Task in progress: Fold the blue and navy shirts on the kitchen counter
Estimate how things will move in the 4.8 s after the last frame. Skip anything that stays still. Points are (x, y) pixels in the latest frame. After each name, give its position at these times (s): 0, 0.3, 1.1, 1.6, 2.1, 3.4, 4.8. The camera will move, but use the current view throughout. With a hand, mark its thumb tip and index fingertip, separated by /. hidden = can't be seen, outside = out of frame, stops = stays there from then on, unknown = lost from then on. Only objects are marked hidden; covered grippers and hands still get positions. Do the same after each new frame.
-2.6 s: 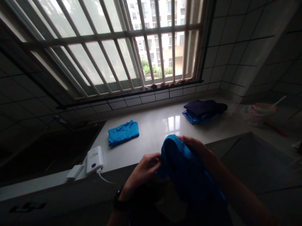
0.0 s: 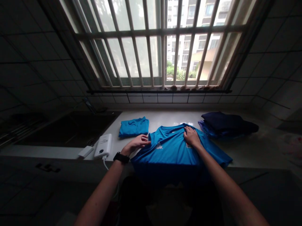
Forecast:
bright blue T-shirt with white print: (172, 153) (172, 153) (173, 153) (171, 152) (171, 151) (170, 150) (166, 152)
left hand: (150, 142)/(148, 138) (154, 146)/(147, 143) (147, 149)/(141, 146) (121, 133)/(120, 130) (162, 136)/(161, 129) stops
right hand: (185, 132)/(184, 127) (185, 132)/(184, 127) (185, 132)/(184, 128) (185, 132)/(184, 128) (183, 132)/(182, 130) (217, 136)/(218, 136) (172, 143)/(171, 136)

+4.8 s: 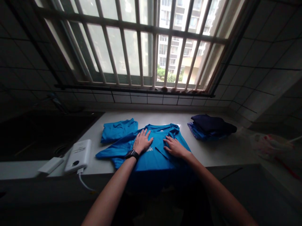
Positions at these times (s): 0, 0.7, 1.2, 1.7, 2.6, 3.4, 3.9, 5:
bright blue T-shirt with white print: (157, 157) (157, 157) (159, 159) (164, 156) (159, 144) (165, 152) (169, 150) (165, 148)
left hand: (152, 138)/(150, 131) (125, 142)/(122, 141) (130, 130)/(131, 132) (161, 156)/(162, 146) (143, 107)/(146, 106) (145, 143)/(148, 144) (136, 164)/(138, 168) (144, 166)/(144, 155)

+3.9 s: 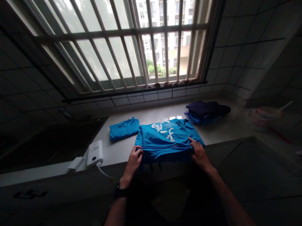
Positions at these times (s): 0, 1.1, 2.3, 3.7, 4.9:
bright blue T-shirt with white print: (168, 138) (165, 137) (167, 135) (164, 133) (161, 142)
left hand: (141, 153)/(143, 156) (149, 155)/(148, 146) (146, 160)/(153, 150) (144, 129)/(144, 125) (147, 159)/(156, 153)
right hand: (191, 152)/(187, 148) (183, 143)/(181, 137) (169, 162)/(164, 151) (187, 126)/(182, 119) (176, 158)/(167, 153)

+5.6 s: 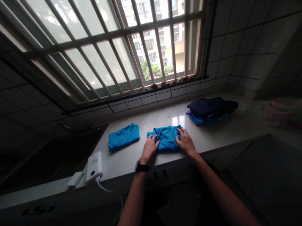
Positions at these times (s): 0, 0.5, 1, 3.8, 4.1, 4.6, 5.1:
bright blue T-shirt with white print: (166, 139) (172, 141) (125, 117) (123, 135) stops
navy T-shirt with patterned shoulders: (211, 105) (211, 105) (211, 105) hidden (164, 109) (162, 142) (165, 145)
left hand: (160, 141)/(157, 135) (168, 143)/(164, 137) (123, 117)/(118, 114) (152, 148)/(153, 148) (152, 148)/(151, 141) (154, 150)/(152, 144) (154, 152)/(157, 150)

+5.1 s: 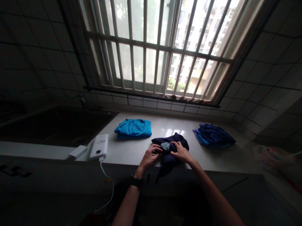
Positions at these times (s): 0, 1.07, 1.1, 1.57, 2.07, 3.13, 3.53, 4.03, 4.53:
left hand: (159, 153)/(162, 152) (161, 155)/(165, 153) (161, 155)/(165, 153) (161, 155)/(164, 153) (161, 149)/(160, 147) (164, 155)/(158, 140) (164, 154)/(163, 149) (159, 146)/(160, 143) (164, 153)/(160, 144)
right hand: (170, 153)/(170, 144) (174, 152)/(173, 147) (174, 152)/(173, 147) (174, 152)/(173, 147) (179, 151)/(178, 148) (184, 148)/(191, 141) (185, 152)/(189, 144) (185, 153)/(188, 146) (185, 154)/(187, 147)

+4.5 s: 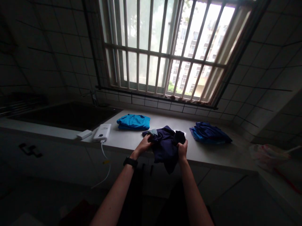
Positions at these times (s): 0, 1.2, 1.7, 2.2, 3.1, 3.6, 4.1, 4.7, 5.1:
navy T-shirt with patterned shoulders: (166, 145) (163, 150) (161, 148) (157, 149) (159, 153) (161, 150) (155, 138) (163, 138) (163, 144)

